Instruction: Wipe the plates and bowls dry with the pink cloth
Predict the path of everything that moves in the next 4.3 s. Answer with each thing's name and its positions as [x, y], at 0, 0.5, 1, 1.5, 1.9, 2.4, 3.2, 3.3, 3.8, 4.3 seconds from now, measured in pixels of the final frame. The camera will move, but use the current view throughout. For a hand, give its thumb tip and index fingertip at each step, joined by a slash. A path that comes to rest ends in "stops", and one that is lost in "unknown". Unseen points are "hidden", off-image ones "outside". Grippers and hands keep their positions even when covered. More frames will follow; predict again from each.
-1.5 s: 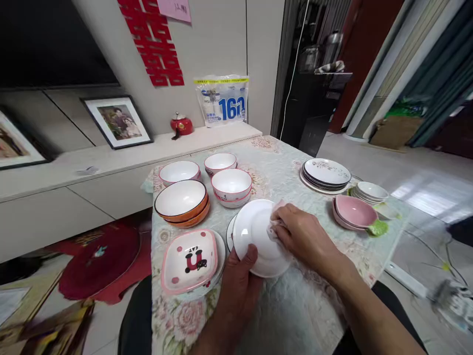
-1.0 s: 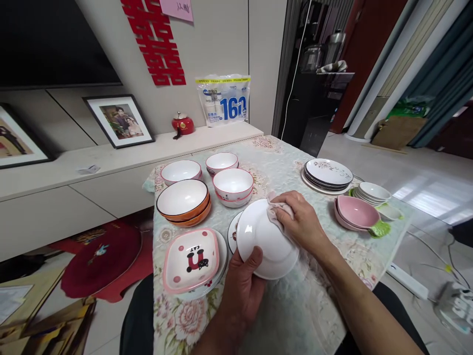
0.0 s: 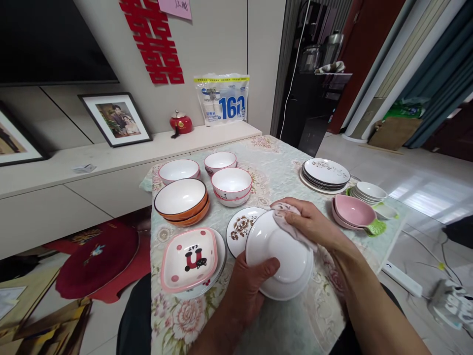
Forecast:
white plate with brown floral pattern: [279, 254] [274, 253] [273, 257] [272, 250] [272, 251] [264, 243] [270, 247] [272, 246] [261, 237] [270, 248]
pink cloth: [288, 219] [263, 216] [256, 224] [271, 218] [267, 217] [269, 215] [256, 219] [270, 212] [297, 235] [262, 216]
left hand: [282, 260]/[277, 238] [278, 255]/[269, 234] [284, 256]/[278, 247] [279, 253]/[272, 237] [275, 254]/[265, 232] [264, 243]/[254, 223] [265, 244]/[262, 225] [267, 245]/[261, 225] [250, 236]/[246, 222] [261, 241]/[261, 224]
right hand: [278, 214]/[270, 210] [266, 219]/[261, 220] [260, 230]/[254, 232] [275, 211]/[269, 213] [267, 214]/[261, 210] [272, 216]/[265, 216] [266, 225]/[255, 227] [278, 214]/[269, 212] [294, 222]/[290, 225] [270, 226]/[259, 225]

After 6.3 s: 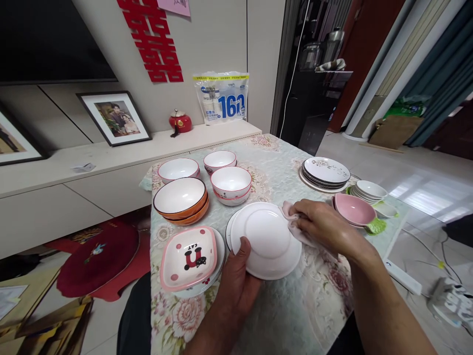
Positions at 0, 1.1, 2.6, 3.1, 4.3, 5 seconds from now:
white plate with brown floral pattern: [266, 241] [267, 243] [269, 245] [266, 240] [270, 234] [276, 258]
pink cloth: [296, 224] [272, 235] [259, 232] [294, 222] [298, 215] [255, 221]
left hand: [247, 233]/[248, 222] [255, 236]/[257, 222] [257, 238]/[261, 222] [264, 244]/[254, 223] [259, 243]/[254, 221] [285, 262]/[277, 250]
right hand: [300, 220]/[293, 221] [283, 244]/[279, 245] [266, 237]/[261, 240] [288, 204]/[284, 204] [285, 202]/[281, 197] [260, 230]/[250, 227]

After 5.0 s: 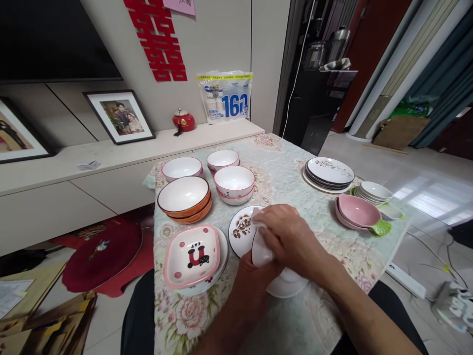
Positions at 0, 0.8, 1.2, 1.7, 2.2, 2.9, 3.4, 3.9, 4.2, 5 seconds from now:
white plate with brown floral pattern: [279, 258] [271, 241] [268, 241] [255, 233] [262, 234] [263, 236] [259, 232] [286, 243] [290, 249] [301, 180]
pink cloth: [259, 221] [286, 214] [250, 206] [274, 219] [261, 235] [271, 219] [305, 231] [305, 241] stops
left hand: [288, 262]/[280, 250] [275, 251]/[266, 227] [248, 236]/[258, 221] [239, 227]/[250, 215] [237, 230]/[253, 221] [242, 230]/[254, 217] [245, 231]/[241, 217] [283, 272]/[293, 246] [286, 270]/[308, 257] [276, 265]/[296, 247]
right hand: [263, 230]/[253, 226] [285, 202]/[274, 196] [256, 231]/[242, 215] [270, 231]/[265, 208] [275, 264]/[238, 242] [272, 218]/[265, 203] [304, 211]/[308, 220] [320, 200]/[293, 199] [307, 222]/[291, 207] [313, 188]/[316, 185]

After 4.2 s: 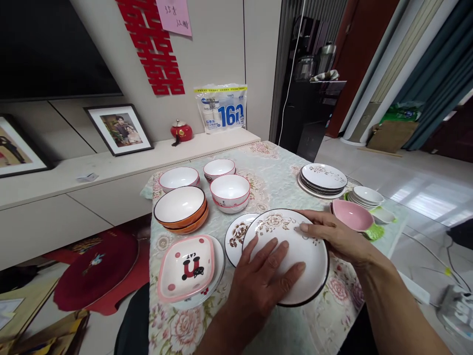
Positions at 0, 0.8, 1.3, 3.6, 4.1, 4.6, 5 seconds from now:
white plate with brown floral pattern: [285, 256] [296, 187] [305, 179] [325, 174] stops
white plate with brown floral pattern: [238, 238] [238, 238] [238, 238] [238, 238] [238, 238] [241, 244] [271, 211]
left hand: [280, 278]/[302, 265] [272, 273]/[291, 254] [281, 280]/[303, 271] [297, 295]/[312, 294] [302, 317]/[320, 297] [298, 311]/[318, 291] [281, 277]/[293, 271]
right hand: [300, 229]/[286, 215] [306, 195]/[309, 191] [313, 185]/[316, 186] [302, 173]/[298, 176] [277, 222]/[277, 226] [268, 227]/[279, 230] [288, 209]/[294, 212]

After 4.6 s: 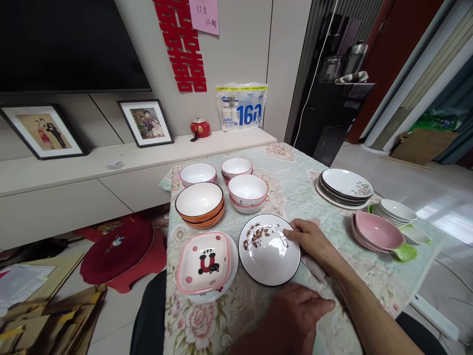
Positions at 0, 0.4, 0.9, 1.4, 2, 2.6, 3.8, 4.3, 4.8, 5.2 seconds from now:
white plate with brown floral pattern: [269, 249] [292, 223] [292, 235] [286, 235] [302, 252] [302, 254] [295, 247] [292, 241] stops
pink cloth: [313, 265] [313, 265] [313, 265] [325, 243] [293, 223] [292, 226] [283, 223] [297, 226] [292, 248] [274, 256]
left hand: [314, 325]/[339, 308] [299, 287]/[314, 283] [292, 247]/[275, 229] [285, 247]/[272, 230] [301, 267]/[294, 242] [301, 272]/[291, 240] [300, 269]/[288, 235] [293, 273]/[276, 229] [281, 244]/[282, 230] [264, 232]/[287, 234]
right hand: [285, 232]/[296, 237] [308, 216]/[314, 220] [318, 216]/[317, 228] [323, 248]/[321, 243] [300, 232]/[289, 220] [296, 231]/[288, 224] [295, 236]/[281, 223] [304, 231]/[294, 228] [297, 256]/[293, 263] [277, 259]/[270, 259]

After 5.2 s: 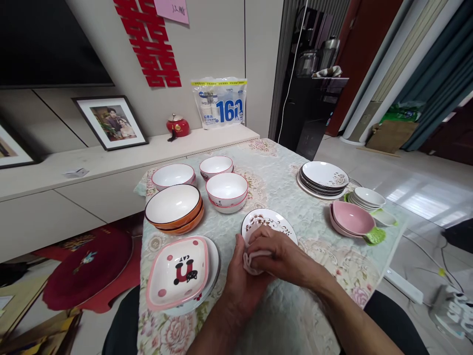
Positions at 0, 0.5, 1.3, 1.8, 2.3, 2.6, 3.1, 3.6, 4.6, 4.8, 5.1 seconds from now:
white plate with brown floral pattern: [269, 239] [266, 240] [282, 255] [266, 235] [276, 251] [266, 241] [276, 252] [276, 251] [271, 248] [271, 248] [275, 250]
pink cloth: [253, 256] [290, 248] [268, 217] [287, 225] [289, 220] [286, 224] [269, 229] [279, 224] [257, 252] [264, 258] [270, 222]
left hand: [244, 232]/[267, 232] [253, 236]/[256, 229] [278, 258]/[269, 234] [266, 247]/[245, 225] [268, 246]/[268, 233] [256, 235]/[257, 226] [257, 238]/[267, 231] [247, 236]/[267, 230] [243, 233]/[271, 229] [244, 233]/[271, 230] [251, 237]/[265, 230]
right hand: [257, 258]/[249, 259] [302, 258]/[290, 264] [275, 225]/[261, 218] [282, 219]/[280, 212] [286, 218]/[282, 209] [286, 219]/[282, 215] [269, 228]/[266, 228] [278, 224]/[274, 222] [263, 254]/[256, 257] [265, 258]/[258, 263] [272, 224]/[267, 223]

